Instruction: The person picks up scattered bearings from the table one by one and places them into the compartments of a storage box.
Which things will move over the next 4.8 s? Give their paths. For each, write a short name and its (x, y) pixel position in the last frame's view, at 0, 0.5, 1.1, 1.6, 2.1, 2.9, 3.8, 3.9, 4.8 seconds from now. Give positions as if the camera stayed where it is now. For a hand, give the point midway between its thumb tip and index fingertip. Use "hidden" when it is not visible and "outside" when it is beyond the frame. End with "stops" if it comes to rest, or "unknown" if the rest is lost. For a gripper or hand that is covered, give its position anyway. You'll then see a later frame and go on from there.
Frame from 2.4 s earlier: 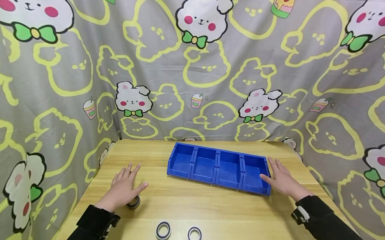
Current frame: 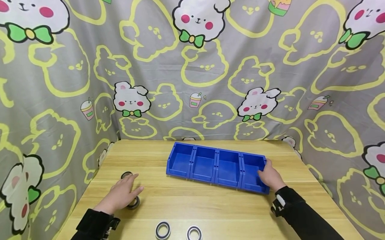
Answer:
blue four-compartment storage box: (216, 168) (216, 168) (212, 174) (212, 180) stops

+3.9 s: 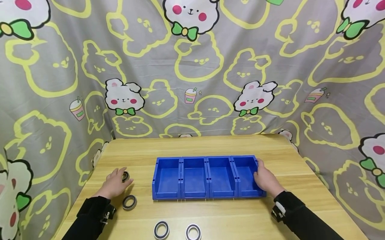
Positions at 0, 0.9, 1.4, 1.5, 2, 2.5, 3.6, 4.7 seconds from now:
black and silver ring bearing: (124, 177) (125, 176) (127, 176) (129, 175) (149, 164) (170, 168) hidden (170, 178)
left hand: (132, 175) (130, 177) (133, 176) (135, 175) (158, 164) (177, 170) (179, 178) (164, 177)

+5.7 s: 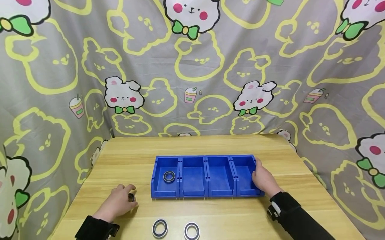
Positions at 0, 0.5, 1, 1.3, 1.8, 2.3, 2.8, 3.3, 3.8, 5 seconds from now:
black and silver ring bearing: (130, 199) (131, 198) (133, 197) (140, 184) (178, 165) (195, 169) hidden hidden hidden (194, 176)
left hand: (140, 198) (138, 201) (139, 200) (147, 186) (184, 168) (201, 171) (202, 178) (202, 177) (203, 176) (186, 218)

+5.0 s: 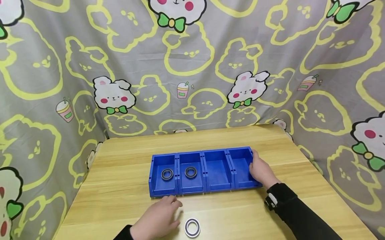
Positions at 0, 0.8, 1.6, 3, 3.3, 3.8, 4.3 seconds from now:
black and silver ring bearing: hidden (164, 227) (172, 216) (221, 169) (220, 173) hidden hidden
left hand: (184, 216) (171, 230) (179, 220) (227, 173) stops

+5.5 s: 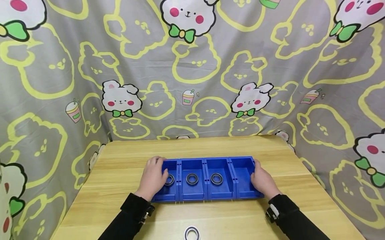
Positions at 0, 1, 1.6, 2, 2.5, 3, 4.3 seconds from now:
left hand: (170, 165) (158, 167) stops
right hand: (259, 167) (259, 167) (259, 166) (259, 164) (211, 193) outside outside

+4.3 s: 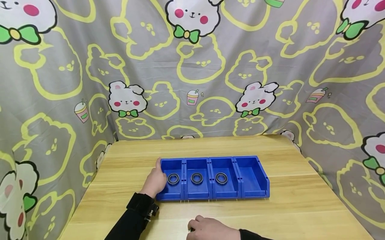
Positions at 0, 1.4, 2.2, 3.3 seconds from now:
black and silver ring bearing: (192, 231) (247, 172) (245, 176) hidden
right hand: outside (247, 175) stops

